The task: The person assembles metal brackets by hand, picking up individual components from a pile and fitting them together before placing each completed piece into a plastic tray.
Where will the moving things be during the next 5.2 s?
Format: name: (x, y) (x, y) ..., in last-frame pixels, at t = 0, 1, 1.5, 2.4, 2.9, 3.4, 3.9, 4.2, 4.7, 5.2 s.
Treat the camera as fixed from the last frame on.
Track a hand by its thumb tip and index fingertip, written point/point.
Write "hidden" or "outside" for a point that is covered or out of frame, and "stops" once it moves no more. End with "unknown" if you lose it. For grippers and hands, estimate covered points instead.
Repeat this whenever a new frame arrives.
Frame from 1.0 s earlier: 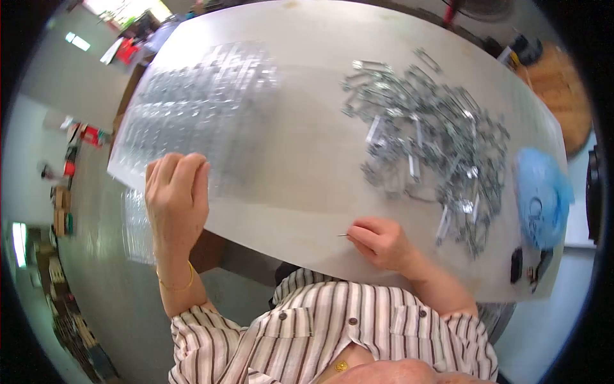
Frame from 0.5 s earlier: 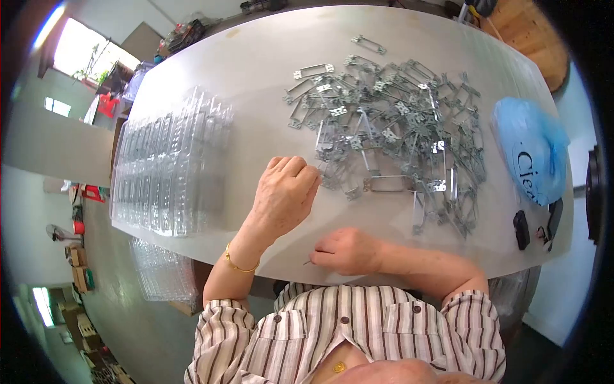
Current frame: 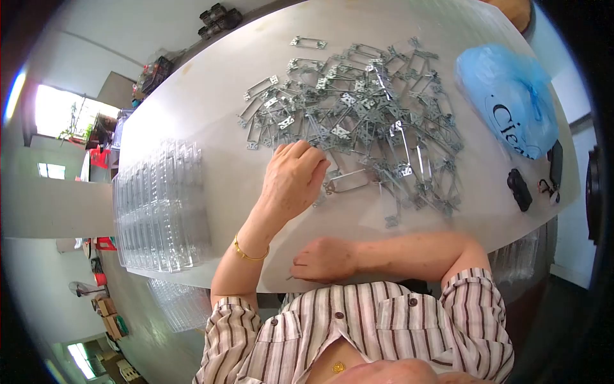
rectangular metal bracket: hidden hidden (328, 109) (281, 198) hidden hidden hidden (280, 211) (297, 213) (291, 215)
small thin metal pin: (291, 277) (291, 276) (290, 276) (284, 266) hidden hidden hidden hidden hidden hidden
left hand: (325, 165)/(322, 163) (373, 124)/(377, 119) (323, 115)/(323, 111) (272, 182)/(275, 184) (278, 196)/(281, 196) (296, 205)/(298, 206) (284, 202)/(296, 206) (269, 197)/(290, 210) (286, 200)/(314, 204) (281, 214)/(310, 211)
right hand: (306, 277)/(305, 272) (307, 274)/(306, 270) (308, 274)/(307, 269) (291, 267)/(284, 264) (292, 231)/(286, 227) (291, 232)/(290, 230) (289, 223)/(286, 216) (289, 219)/(290, 214) (301, 210)/(299, 204) (298, 211)/(296, 205)

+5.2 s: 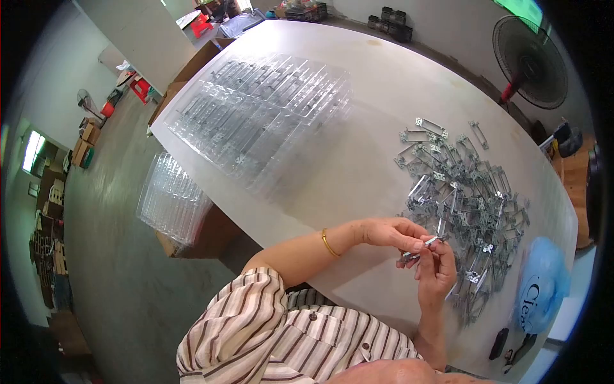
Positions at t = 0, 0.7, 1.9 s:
rectangular metal bracket: (420, 250) (425, 234) (428, 237)
left hand: (425, 246)/(430, 257) (426, 227)/(425, 244) (422, 231)/(420, 229)
right hand: (426, 251)/(430, 246) (441, 249)/(440, 245) (439, 247)/(443, 242)

